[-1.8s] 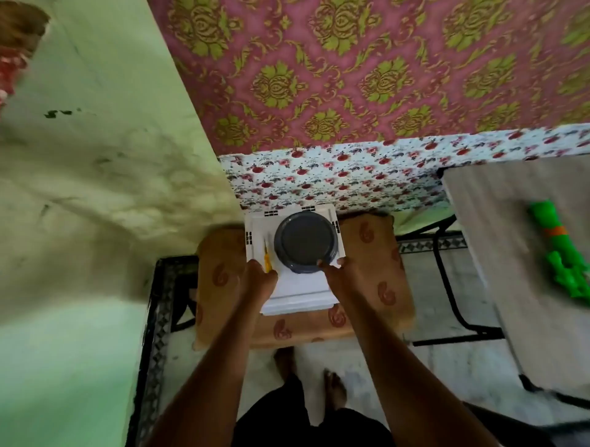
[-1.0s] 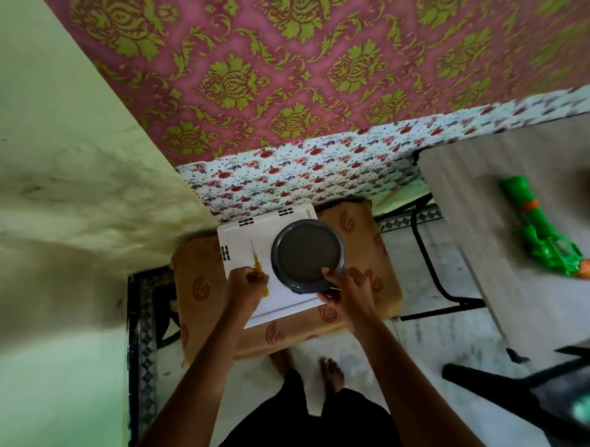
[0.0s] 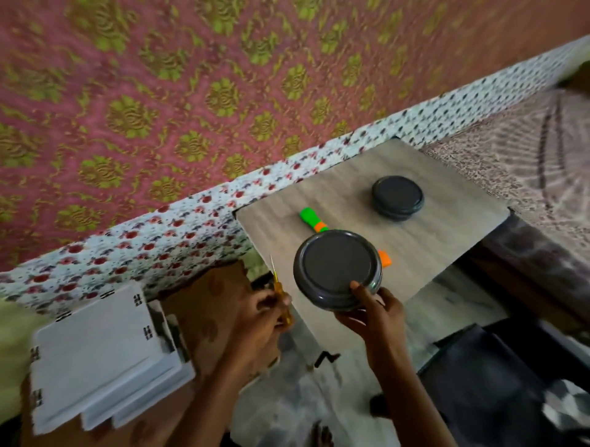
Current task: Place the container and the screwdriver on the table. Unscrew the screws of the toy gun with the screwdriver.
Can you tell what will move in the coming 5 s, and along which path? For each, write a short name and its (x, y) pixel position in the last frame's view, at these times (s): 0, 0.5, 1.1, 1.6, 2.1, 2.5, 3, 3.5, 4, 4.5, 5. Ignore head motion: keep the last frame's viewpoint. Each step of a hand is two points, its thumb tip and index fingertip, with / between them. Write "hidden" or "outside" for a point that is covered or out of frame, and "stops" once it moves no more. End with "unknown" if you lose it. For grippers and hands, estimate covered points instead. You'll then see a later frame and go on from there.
small round dark gray lidded container: (337, 269) (369, 242) (383, 210) (387, 191) (409, 180) (431, 167) (433, 175) stops
yellow screwdriver: (279, 291) (321, 255) (343, 222) (357, 218) (372, 208) (370, 212) (362, 240) (377, 225) (380, 222) (393, 232) (401, 233)
left hand: (287, 300)/(286, 303) (329, 265)/(328, 268) (349, 230)/(348, 231) (363, 221)/(365, 223) (377, 215)/(379, 214) (375, 223)/(377, 222) (369, 250)/(371, 249) (386, 228)/(382, 230) (386, 225)/(382, 230) (396, 234)/(394, 236) (403, 238)/(402, 238)
right hand: (354, 286)/(357, 286) (387, 254)/(390, 256) (399, 218)/(398, 222) (404, 193)/(402, 197) (427, 182)/(425, 189) (446, 167)/(445, 175) (444, 176)/(444, 182) (448, 185)/(447, 193) (431, 214)/(427, 212) (428, 223)/(426, 220) (430, 233)/(424, 223)

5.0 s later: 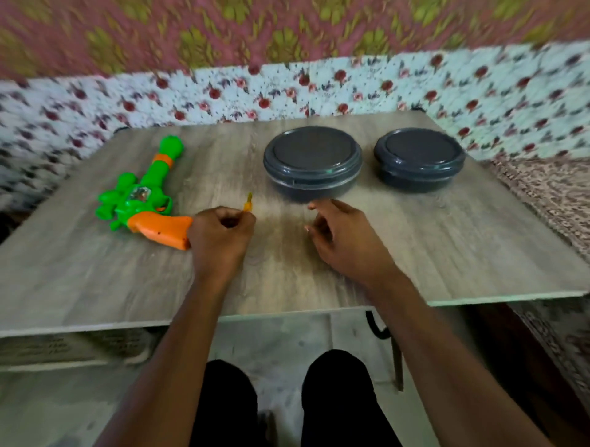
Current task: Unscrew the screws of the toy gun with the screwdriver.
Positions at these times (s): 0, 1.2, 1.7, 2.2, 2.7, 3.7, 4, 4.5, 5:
yellow screwdriver: (248, 206) (260, 219) (191, 183) (218, 181) (210, 181) (163, 179) (167, 184) (159, 182) (171, 183)
green and orange toy gun: (145, 194) (145, 194) (145, 195) (149, 185) (159, 184) stops
left hand: (247, 215)/(250, 218) (209, 219)/(215, 217) (150, 206)/(95, 216) (163, 198)/(120, 212) (166, 197)/(140, 206) (166, 198)/(166, 219) stops
right hand: (307, 228)/(308, 206) (269, 225)/(257, 210) (183, 192)/(185, 192) (214, 177)/(203, 192) (201, 180)/(195, 192) (150, 173)/(154, 143) (168, 175)/(155, 148) (160, 179)/(148, 140) (172, 169)/(168, 144)

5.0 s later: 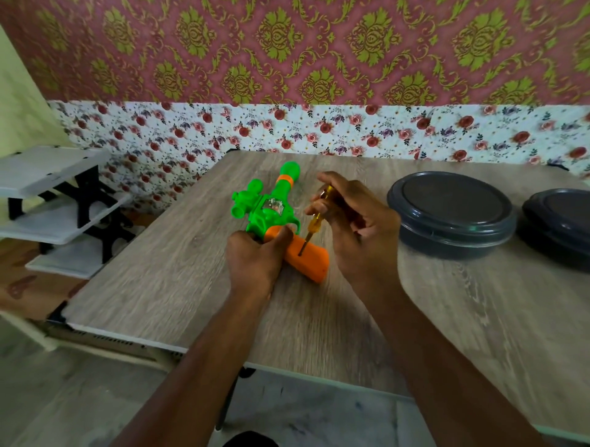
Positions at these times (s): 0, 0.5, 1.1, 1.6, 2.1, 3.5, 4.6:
right hand: (321, 202)/(325, 177) (325, 204)/(322, 179) (317, 204)/(319, 181) (327, 204)/(323, 177) (331, 203)/(335, 162) (323, 203)/(327, 174) (322, 201)/(324, 174)

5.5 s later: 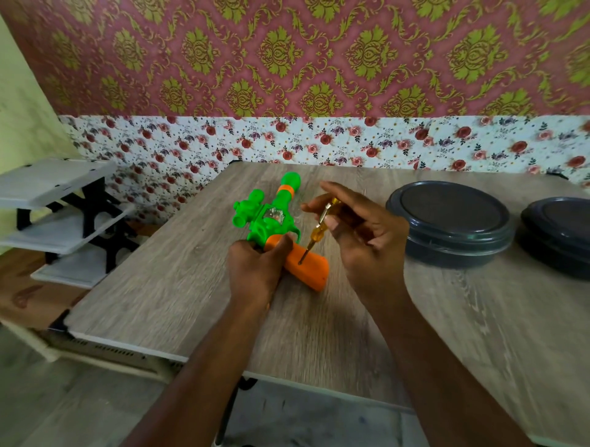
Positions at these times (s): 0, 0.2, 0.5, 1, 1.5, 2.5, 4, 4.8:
green and orange toy gun: (274, 219) (275, 219) (275, 219) (275, 219) (270, 218) (264, 218) (308, 206) (317, 209)
left hand: (295, 232)/(280, 253) (294, 231)/(280, 252) (294, 231)/(279, 253) (295, 230)/(280, 252) (288, 228)/(275, 250) (269, 227)/(267, 244) (313, 231)/(292, 224) (314, 233)/(298, 224)
right hand: (330, 219)/(328, 185) (314, 219)/(319, 191) (326, 215)/(324, 187) (328, 217)/(324, 185) (336, 216)/(320, 202) (309, 247)/(299, 237) (314, 271)/(293, 262) (299, 283)/(286, 262)

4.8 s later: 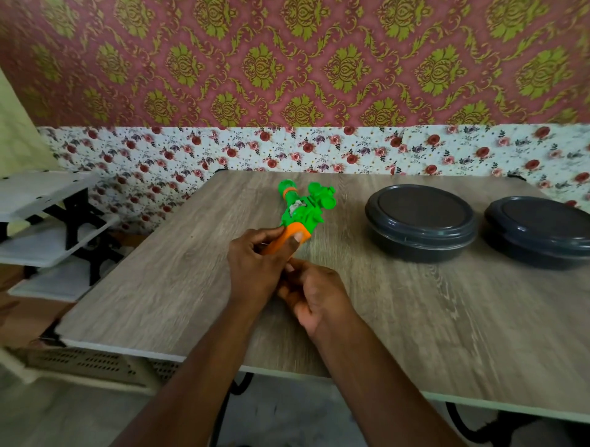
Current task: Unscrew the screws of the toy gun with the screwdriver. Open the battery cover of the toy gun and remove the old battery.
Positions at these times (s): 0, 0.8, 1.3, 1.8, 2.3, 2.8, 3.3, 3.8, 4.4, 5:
green and orange toy gun: (301, 212) (302, 213) (301, 211) (248, 211) (245, 230) (242, 231) (244, 231) (248, 229) (253, 229) (253, 230)
orange battery cover: hidden hidden hidden hidden hidden hidden hidden hidden (274, 262) (348, 280)
left hand: (299, 234)/(285, 227) (300, 232)/(286, 230) (297, 231)/(284, 229) (242, 223)/(247, 218) (255, 246)/(249, 253) (258, 247)/(247, 249) (247, 241)/(243, 242) (251, 238)/(260, 250) (256, 242)/(264, 255) (254, 239)/(261, 250)
right hand: (288, 282)/(275, 262) (291, 275)/(279, 260) (295, 270)/(284, 259) (323, 272)/(314, 257) (328, 271)/(326, 267) (314, 277)/(321, 279) (324, 257)/(328, 266) (277, 280)/(274, 248) (279, 275)/(272, 258) (355, 280)/(340, 271)

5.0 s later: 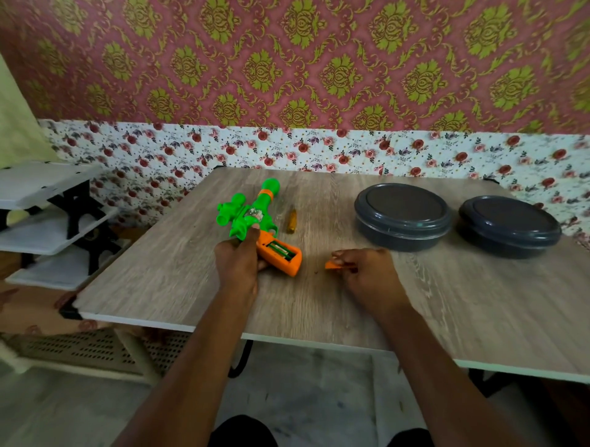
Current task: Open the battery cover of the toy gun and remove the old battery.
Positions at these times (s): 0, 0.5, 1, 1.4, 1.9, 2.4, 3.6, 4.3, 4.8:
yellow screwdriver: (292, 220) (292, 220) (289, 217) (301, 222) (303, 225) (295, 225) (284, 232) (271, 216) (263, 205)
orange battery cover: (338, 265) (326, 268) (327, 267) (327, 267) (327, 267) (327, 267) (327, 267) (327, 267) hidden
right hand: (344, 264)/(331, 256) (326, 255)/(318, 248) (288, 230)/(291, 222) (307, 232)/(304, 221) (321, 204)/(315, 205) (310, 208)/(307, 209) (304, 231)/(289, 222) (275, 212)/(267, 193) (265, 196)/(254, 184)

